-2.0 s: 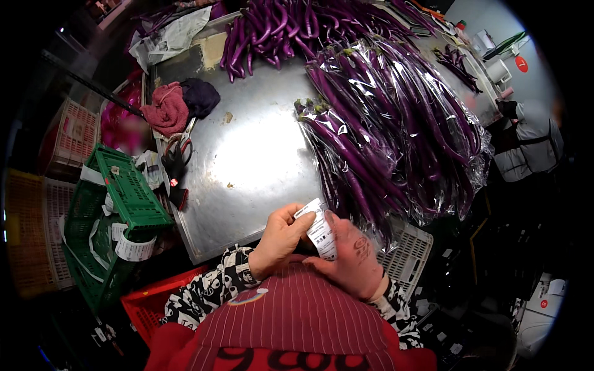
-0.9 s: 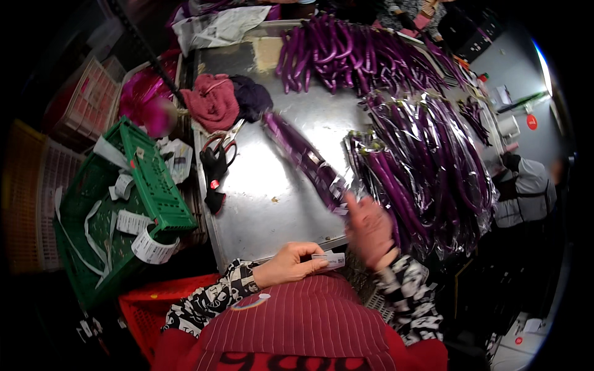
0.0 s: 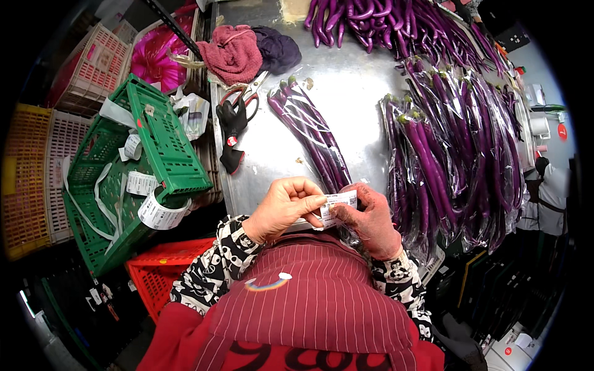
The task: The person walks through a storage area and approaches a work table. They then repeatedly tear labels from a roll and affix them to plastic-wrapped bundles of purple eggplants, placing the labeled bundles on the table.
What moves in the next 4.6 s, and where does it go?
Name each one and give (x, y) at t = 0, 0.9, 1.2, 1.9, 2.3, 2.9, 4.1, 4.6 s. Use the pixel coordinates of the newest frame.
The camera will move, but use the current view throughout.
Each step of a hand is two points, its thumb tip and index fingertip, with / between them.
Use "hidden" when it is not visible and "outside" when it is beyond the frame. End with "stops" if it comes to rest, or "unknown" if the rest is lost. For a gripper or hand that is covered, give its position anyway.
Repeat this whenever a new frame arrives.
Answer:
strip of white labels: (334, 208) (333, 219) (322, 224) (326, 210) (338, 209) (325, 199) (339, 201) (333, 202)
black glove with red cuff: (232, 130) (232, 130) (232, 130) (232, 130) (232, 130) (232, 130) (244, 112) (242, 151)
white printed label: hidden hidden hidden (338, 158) (312, 131) (317, 123) stops
left hand: (324, 199)/(323, 202) (322, 211)/(324, 217) (320, 210)/(321, 214) (320, 191)/(319, 192) (333, 188)/(330, 186) (316, 167)/(314, 164) (236, 138)/(235, 128) (257, 146)/(255, 146)
right hand: (333, 213)/(337, 200) (329, 216)/(331, 206) (327, 219)/(324, 207) (340, 145)/(340, 145) (305, 127)/(303, 126) (318, 128)/(325, 115) (331, 226)/(331, 214) (329, 230)/(328, 215)

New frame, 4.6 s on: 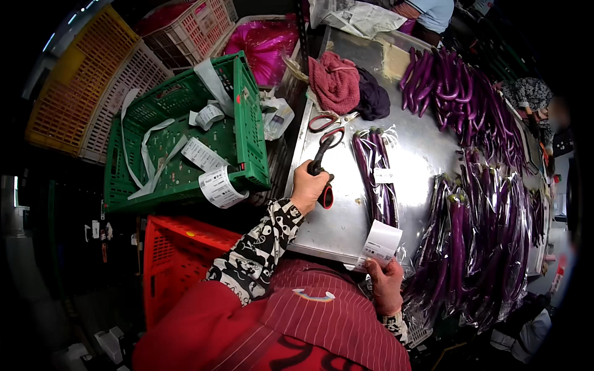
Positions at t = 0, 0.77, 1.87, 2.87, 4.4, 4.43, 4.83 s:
strip of white labels: (379, 246) (408, 262) (406, 264) (385, 260) (348, 235) (351, 232) (335, 234)
wrapped eggplant bundle: (381, 193) (381, 193) (381, 193) (381, 193) (362, 190) (359, 189) (346, 193)
wrapped eggplant bundle: (455, 241) (455, 241) (455, 241) (455, 241) (451, 252) (452, 251) (462, 252)
black glove with red cuff: (319, 172) (326, 272) (233, 181) (356, 147) (348, 145) stops
white printed label: (383, 175) (383, 175) (383, 175) (383, 175) (369, 170) (367, 169) (351, 174)
left hand: (330, 173)/(328, 171) (342, 273)/(343, 272) (246, 173)/(231, 141) (358, 181)/(372, 150) (358, 211)/(362, 210) (357, 207)/(362, 206) (340, 209)/(348, 209)
right hand: (367, 267)/(369, 256) (399, 271)/(402, 268) (395, 278)/(397, 268) (377, 271)/(375, 261) (444, 292)/(462, 276) (445, 293)/(461, 276) (454, 285)/(468, 272)

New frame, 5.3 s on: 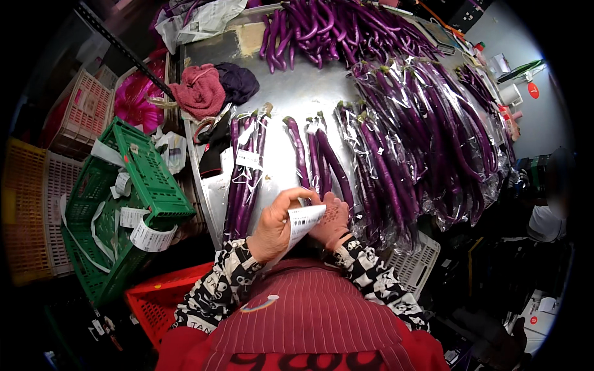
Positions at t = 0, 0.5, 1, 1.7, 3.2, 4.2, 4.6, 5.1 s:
strip of white labels: (301, 225) (297, 225) (295, 233) (309, 226) (302, 251) (336, 238) (309, 217) (306, 227)
wrapped eggplant bundle: (321, 174) (314, 176) (314, 176) (314, 176) (274, 171) (283, 176) stops
wrapped eggplant bundle: (382, 172) (382, 172) (382, 172) (382, 172) (382, 172) (326, 178) (329, 185) (329, 185)
white printed label: hidden hidden hidden (302, 155) (267, 148) stops
left hand: (313, 216)/(312, 200) (302, 210)/(305, 200) (308, 211)/(301, 211) (319, 201)/(315, 195) (325, 247)/(320, 233) (352, 226)/(347, 215) (319, 208)/(314, 195) (320, 210)/(312, 208)
right hand: (310, 219)/(314, 194) (312, 216)/(315, 200) (314, 212)/(316, 205) (310, 156)/(311, 156) (283, 170)/(303, 154) (331, 190)/(334, 182) (330, 202)/(326, 187) (324, 207)/(323, 200)

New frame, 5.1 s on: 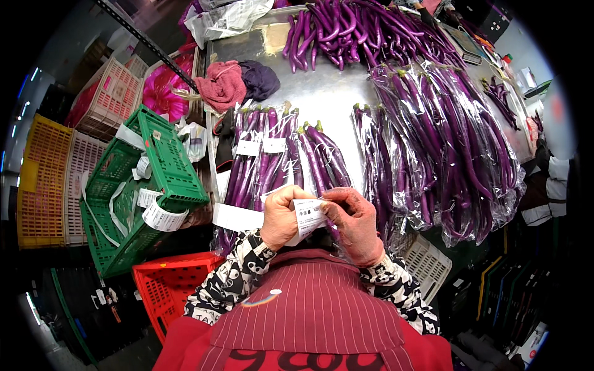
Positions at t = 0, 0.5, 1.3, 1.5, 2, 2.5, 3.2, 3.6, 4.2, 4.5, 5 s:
strip of white labels: (304, 223) (315, 233) (320, 225) (310, 218) (262, 261) (280, 234) (307, 215) (298, 226) (295, 236) (314, 233) (327, 225)
wrapped eggplant bundle: (332, 184) (332, 184) (332, 184) (332, 184) (331, 174) (258, 178) stops
white printed label: (311, 212) (334, 168) (329, 167) (329, 167) (327, 143) (259, 154) stops
white printed label: hidden hidden hidden hidden hidden hidden hidden (305, 214) (321, 213) (354, 167) (344, 163)
left hand: (320, 208)/(313, 205) (321, 215)/(322, 213) (329, 206)/(330, 203) (325, 205)/(319, 204) (283, 263)/(283, 250) (295, 233)/(297, 215) (319, 203)/(319, 195) (313, 210)/(304, 204) (316, 213)/(308, 210) (323, 208)/(327, 204) (348, 197)/(347, 193)
right hand: (324, 205)/(325, 198) (341, 161)/(341, 162) (340, 161)/(344, 158) (339, 176)/(349, 166) (330, 182)/(330, 172) (329, 188)/(352, 167) (331, 215)/(340, 193) (321, 214)/(324, 197) (335, 202)/(336, 198) (363, 159)/(363, 162) (345, 157)/(357, 156)

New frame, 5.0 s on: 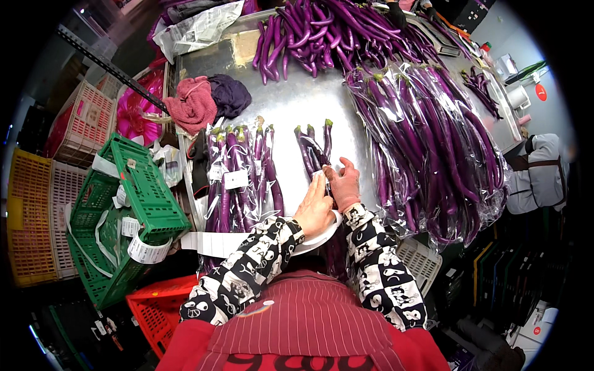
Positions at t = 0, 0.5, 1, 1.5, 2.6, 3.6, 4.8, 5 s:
strip of white labels: (311, 241) (304, 237) (325, 281) (322, 268) (312, 268) (299, 269) (313, 226) (316, 224)
wrapped eggplant bundle: (329, 195) (329, 195) (305, 188) (292, 187) stops
wrapped eggplant bundle: hidden hidden (436, 167) (434, 164) (322, 182) (326, 182) stops
white printed label: (324, 174) (323, 173) (302, 163) (290, 164) stops
white printed label: hidden hidden hidden hidden hidden (318, 249) (326, 161) (326, 160)
left hand: (330, 211)/(329, 206) (319, 210)/(315, 208) (347, 274)/(349, 262) (336, 257)/(343, 249) (321, 248)/(328, 240) (324, 234)/(316, 235) (332, 194)/(327, 189) (333, 192)/(333, 188)
right hand: (325, 169)/(336, 167) (347, 174)/(341, 178) (302, 208)/(312, 188) (428, 183)/(448, 159) (335, 226)/(338, 207) (332, 237)/(336, 226) (335, 151)/(337, 163) (339, 160)/(340, 170)

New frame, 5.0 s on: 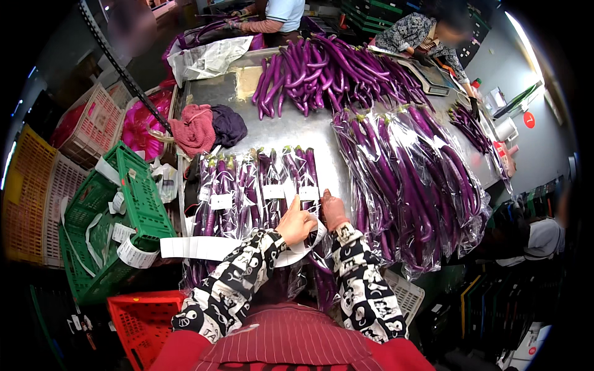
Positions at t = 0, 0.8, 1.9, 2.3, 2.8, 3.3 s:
strip of white labels: (295, 252) (285, 349) (295, 299) (300, 294) (298, 277) (294, 277)
wrapped eggplant bundle: (311, 211) (275, 210) (251, 221) stops
wrapped eggplant bundle: hidden hidden (411, 182) (326, 218) (306, 225) (306, 225)
white printed label: (308, 193) (267, 176) (246, 196) stops
left hand: (313, 222)/(313, 219) (293, 351)/(293, 340) (305, 275)/(307, 269) (308, 270)/(313, 266) (298, 250)/(304, 247) (302, 249)/(303, 247)
right hand: (321, 194)/(322, 204) (265, 194)/(262, 193) (407, 190)/(417, 186) (328, 234)/(336, 224) (323, 236)/(319, 231) (316, 252)/(317, 240)

